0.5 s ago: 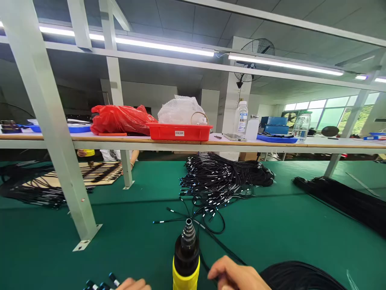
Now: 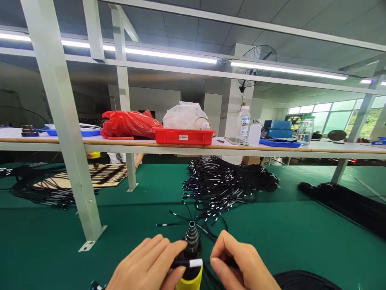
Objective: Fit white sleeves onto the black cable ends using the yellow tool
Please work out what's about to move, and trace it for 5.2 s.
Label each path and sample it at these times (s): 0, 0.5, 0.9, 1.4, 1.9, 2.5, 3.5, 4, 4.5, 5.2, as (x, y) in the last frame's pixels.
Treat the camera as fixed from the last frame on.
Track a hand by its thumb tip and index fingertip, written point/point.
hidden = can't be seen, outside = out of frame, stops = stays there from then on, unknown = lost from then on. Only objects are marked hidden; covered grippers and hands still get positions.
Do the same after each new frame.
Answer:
black cable with white sleeve: (196, 263) (194, 235) (193, 225) (194, 221) (193, 221) (193, 220) (193, 220) (192, 220) (192, 221) (191, 223)
right hand: (210, 260)/(219, 270) (205, 232)/(210, 242) (203, 223)/(210, 231) (203, 220)/(209, 227) (203, 222)/(207, 226) (205, 218)/(205, 229) (205, 222)/(203, 225) (202, 219)/(203, 227) (203, 221)/(202, 232) (203, 220)/(203, 234)

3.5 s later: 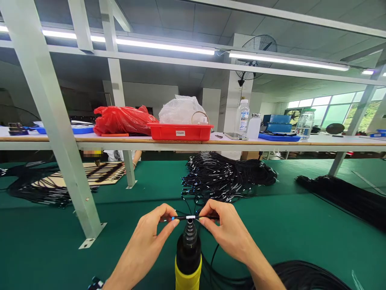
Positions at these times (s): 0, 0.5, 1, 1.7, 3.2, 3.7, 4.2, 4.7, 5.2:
black cable with white sleeve: (191, 217) (190, 217) (189, 218) (189, 220) (210, 230) hidden hidden hidden hidden
black cable with white sleeve: hidden hidden hidden hidden hidden hidden (197, 251) (193, 227) (191, 219)
left hand: (179, 215)/(176, 223) (178, 214)/(175, 224) (177, 212)/(170, 235) (177, 213)/(168, 239) unknown
right hand: (204, 218)/(202, 222) (201, 216)/(201, 224) (201, 217)/(200, 228) (201, 217)/(201, 231) (220, 237)/(218, 233) (223, 241)/(217, 234) (208, 250)/(216, 262) (203, 224)/(210, 233) (201, 217)/(207, 225)

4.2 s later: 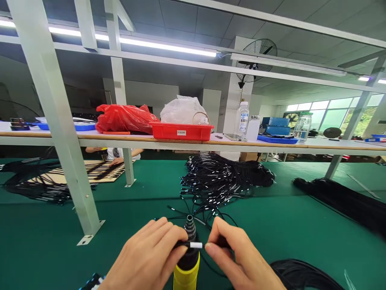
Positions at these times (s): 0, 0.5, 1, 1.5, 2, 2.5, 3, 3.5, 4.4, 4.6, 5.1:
black cable with white sleeve: (196, 245) (192, 223) (191, 216) stops
left hand: (180, 240)/(185, 245) (177, 222)/(170, 239) (179, 211)/(171, 228) (179, 213)/(174, 224) (179, 214)/(175, 221) (179, 211)/(176, 226) (179, 214)/(178, 223) (175, 208)/(172, 227) (180, 210)/(174, 224) (178, 210)/(171, 231) (178, 210)/(177, 220)
right hand: (207, 244)/(214, 256) (202, 220)/(209, 229) (200, 214)/(205, 221) (200, 215)/(204, 221) (202, 213)/(200, 221) (201, 216)/(199, 222) (202, 217)/(201, 220) (200, 219)/(197, 224) (200, 215)/(201, 224) (200, 215)/(202, 228) (201, 214)/(201, 228)

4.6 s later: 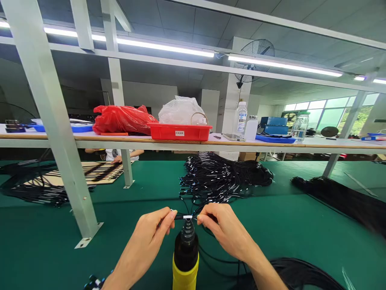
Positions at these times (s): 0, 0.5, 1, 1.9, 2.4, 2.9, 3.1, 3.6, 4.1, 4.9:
left hand: (177, 211)/(170, 232) (177, 211)/(176, 221) (179, 213)/(179, 219) (178, 216)/(180, 216) (177, 216)/(184, 216) (178, 217)/(183, 216) (179, 215)/(180, 222) (179, 212)/(171, 232) (178, 210)/(179, 220) (179, 211)/(178, 219)

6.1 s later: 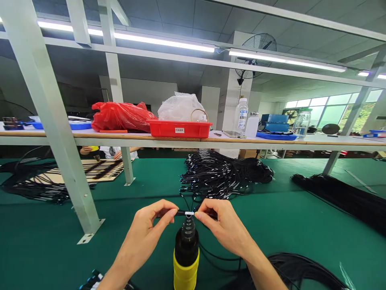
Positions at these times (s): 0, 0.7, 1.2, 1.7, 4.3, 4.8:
black cable with white sleeve: (189, 213) (189, 212) (190, 212) (197, 204) hidden hidden
left hand: (178, 209)/(178, 216) (178, 211)/(182, 210) (178, 213)/(184, 213) (166, 208)/(168, 223) unknown
right hand: (197, 212)/(200, 224) (198, 212)/(200, 222) (198, 213)/(200, 219) (204, 205)/(203, 220) unknown

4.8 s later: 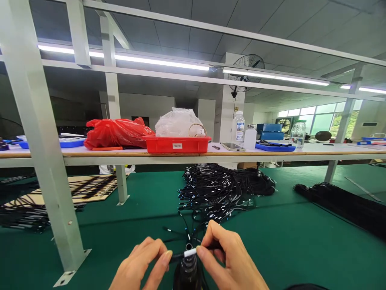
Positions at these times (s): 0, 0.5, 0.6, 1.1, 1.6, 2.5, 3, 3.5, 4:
black cable with white sleeve: (190, 252) (191, 245) (191, 246) (190, 244) stops
right hand: (199, 248)/(205, 258) (200, 241)/(205, 252) (200, 241)/(205, 252) (199, 241)/(203, 252) (200, 241)/(203, 249) (202, 242)/(196, 251) (203, 244)/(197, 250) (203, 242)/(198, 250) (205, 242)/(200, 247)

